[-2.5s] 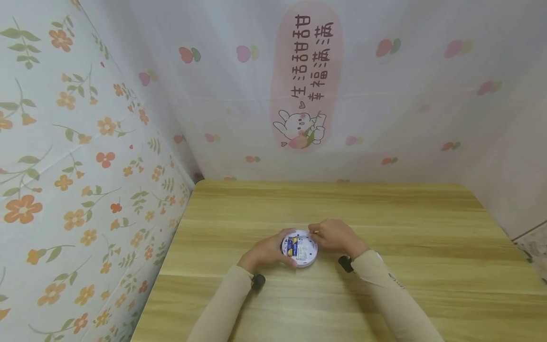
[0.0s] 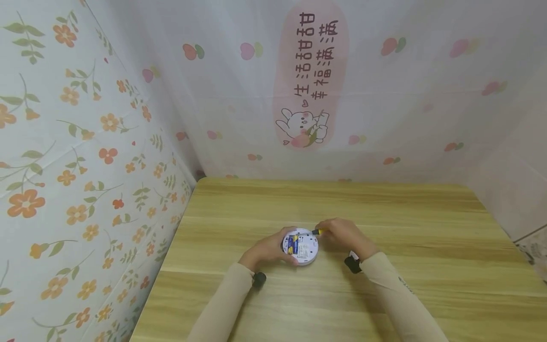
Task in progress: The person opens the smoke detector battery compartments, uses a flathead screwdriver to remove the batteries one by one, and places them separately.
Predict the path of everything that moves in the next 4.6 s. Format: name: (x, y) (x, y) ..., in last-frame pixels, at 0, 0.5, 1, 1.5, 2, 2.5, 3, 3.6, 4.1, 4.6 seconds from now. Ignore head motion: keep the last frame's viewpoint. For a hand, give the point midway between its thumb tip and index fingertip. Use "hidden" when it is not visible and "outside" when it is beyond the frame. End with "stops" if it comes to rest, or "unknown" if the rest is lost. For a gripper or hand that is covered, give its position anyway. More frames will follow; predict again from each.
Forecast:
yellow-handled flathead screwdriver: (319, 232) (319, 232) (318, 231) (335, 228) (340, 235) stops
right hand: (322, 234) (323, 233) (321, 232) (337, 230) (343, 237) (343, 238) (343, 237) (341, 232) (328, 227) (306, 234)

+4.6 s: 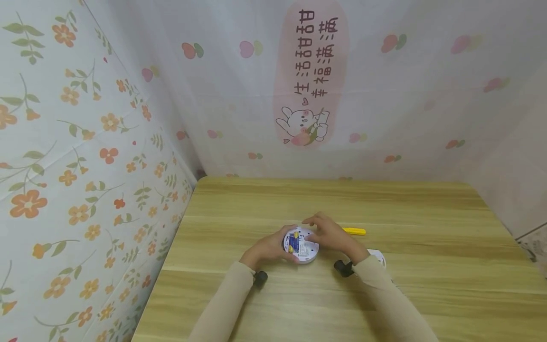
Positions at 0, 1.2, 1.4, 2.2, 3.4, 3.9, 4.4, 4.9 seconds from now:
blue and yellow battery: (296, 242) (296, 241) (296, 241) (297, 242) (337, 242) (346, 254) stops
right hand: (307, 233) (299, 240) (298, 240) (299, 239) (340, 239) (350, 249) (347, 251) (346, 250)

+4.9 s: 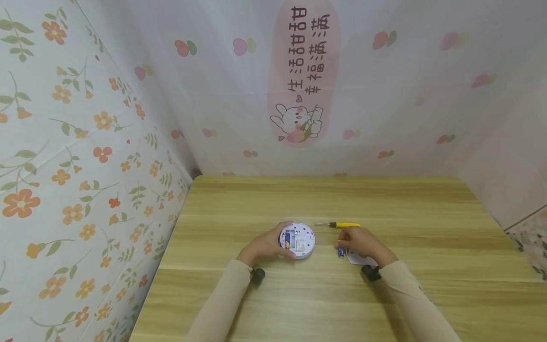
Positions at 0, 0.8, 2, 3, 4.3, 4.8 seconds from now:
blue and yellow battery: (287, 240) (287, 240) (287, 240) (288, 240) (323, 238) (331, 244)
right hand: (341, 245) (333, 232) (293, 241) (291, 242) (326, 238) (335, 245)

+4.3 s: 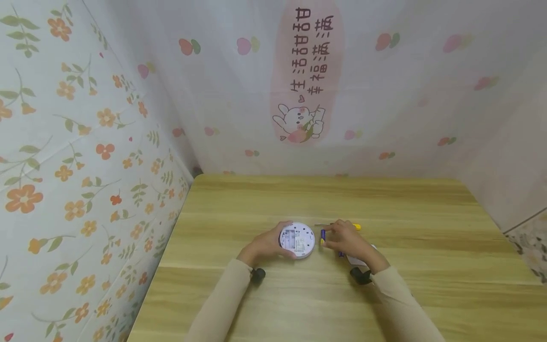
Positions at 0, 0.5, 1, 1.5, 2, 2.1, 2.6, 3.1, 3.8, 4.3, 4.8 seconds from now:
blue and yellow battery: (323, 238) (332, 244) (333, 247) (334, 249) (334, 249) (334, 249) (334, 249) (334, 249) (334, 249) hidden hidden
white plastic cover plate: (361, 259) (361, 259) (361, 259) (361, 259) (360, 253) (360, 253) (359, 255) (359, 249) (335, 234) (310, 236) (296, 238)
right hand: (326, 239) (335, 245) (336, 248) (343, 244) (357, 256) (358, 256) (358, 257) (360, 250) (335, 235) (309, 237) (296, 239)

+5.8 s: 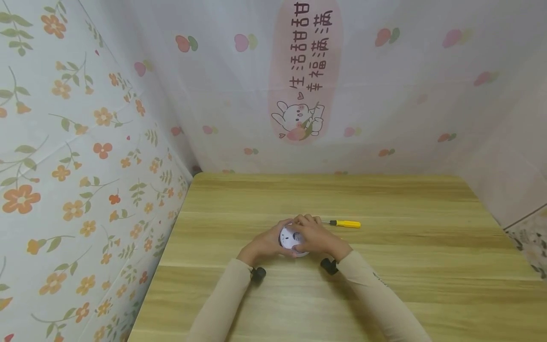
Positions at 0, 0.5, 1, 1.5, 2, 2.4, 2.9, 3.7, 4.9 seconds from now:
left hand: (299, 237) (299, 237) (298, 237) (298, 238) (298, 236) (296, 234) (294, 234) (293, 233) (284, 233)
right hand: (292, 240) (292, 240) (292, 240) (296, 236) (306, 239) (306, 239) (307, 240) (307, 235) (310, 233)

